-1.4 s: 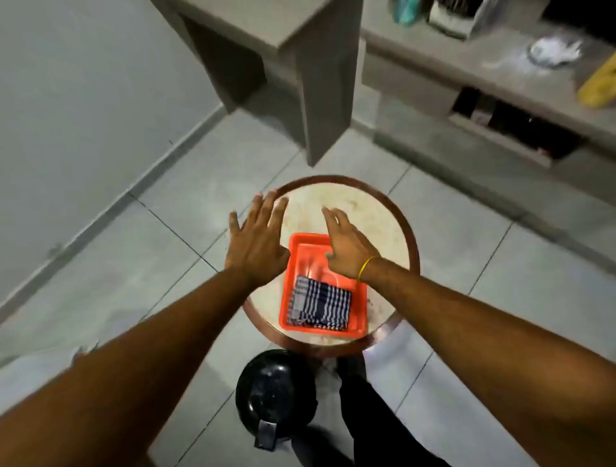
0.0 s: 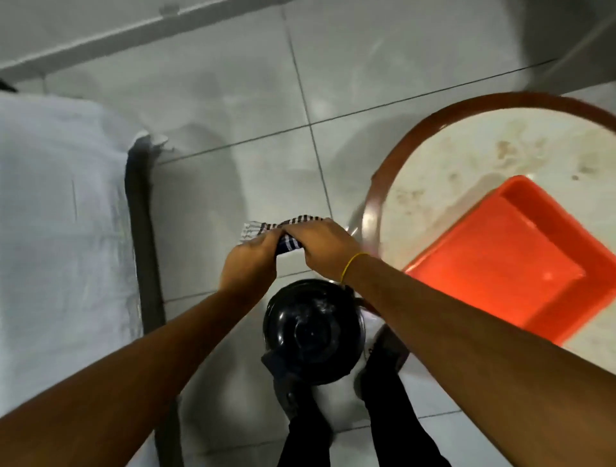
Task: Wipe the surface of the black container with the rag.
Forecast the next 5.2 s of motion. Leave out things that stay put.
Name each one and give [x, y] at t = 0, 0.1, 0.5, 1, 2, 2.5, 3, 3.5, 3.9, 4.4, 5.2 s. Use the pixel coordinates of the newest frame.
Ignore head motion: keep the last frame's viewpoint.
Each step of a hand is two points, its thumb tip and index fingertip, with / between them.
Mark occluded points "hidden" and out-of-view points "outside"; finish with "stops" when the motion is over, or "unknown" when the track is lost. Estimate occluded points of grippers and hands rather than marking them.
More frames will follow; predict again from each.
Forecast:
black and white checkered rag: [284, 234] [279, 262] [297, 314] [291, 321] [333, 348] [332, 350] [304, 351] [302, 332] [313, 354] [291, 340] [313, 348]
left hand: [269, 253]/[280, 234] [271, 283]/[277, 262] [288, 341]/[276, 324] [257, 345]/[269, 353] [252, 347]/[270, 363] [255, 341]/[271, 351] [257, 340]/[273, 357] [257, 341]/[272, 357] [256, 342]/[273, 357] [264, 344]/[274, 353] [265, 352]/[268, 363]
right hand: [310, 243]/[284, 229] [300, 273]/[279, 260] [308, 341]/[304, 304] [275, 336]/[271, 307] [326, 332]/[364, 337] [349, 371]/[320, 381] [299, 363]/[276, 343] [300, 312]/[320, 291] [329, 371]/[298, 374] [277, 342]/[270, 313] [318, 379]/[305, 346]

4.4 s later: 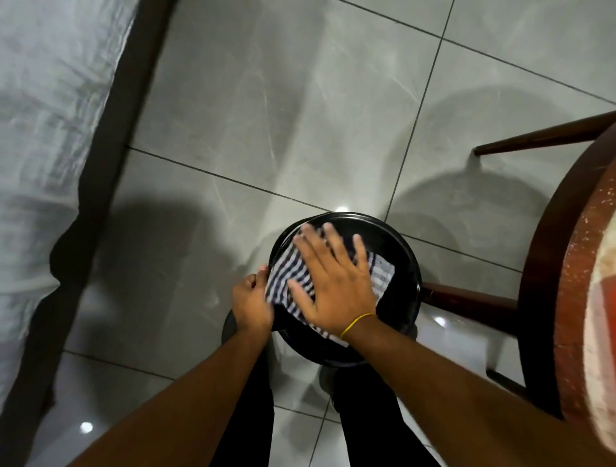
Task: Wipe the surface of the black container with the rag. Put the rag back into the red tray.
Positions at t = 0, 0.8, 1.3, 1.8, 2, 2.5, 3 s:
black and white checkered rag: [327, 284] [363, 314] [348, 305] [350, 264] [347, 268] [351, 286] outside
left hand: [262, 269]/[272, 288] [260, 280]/[259, 296] [257, 269]/[267, 293] [255, 275]/[266, 293] [306, 240]/[300, 217] [361, 255]/[376, 238] outside
right hand: [294, 277]/[305, 231] [339, 358]/[341, 303] [315, 337]/[284, 298] [347, 222]/[379, 219] [353, 253]/[385, 222] [376, 274]/[382, 261] outside

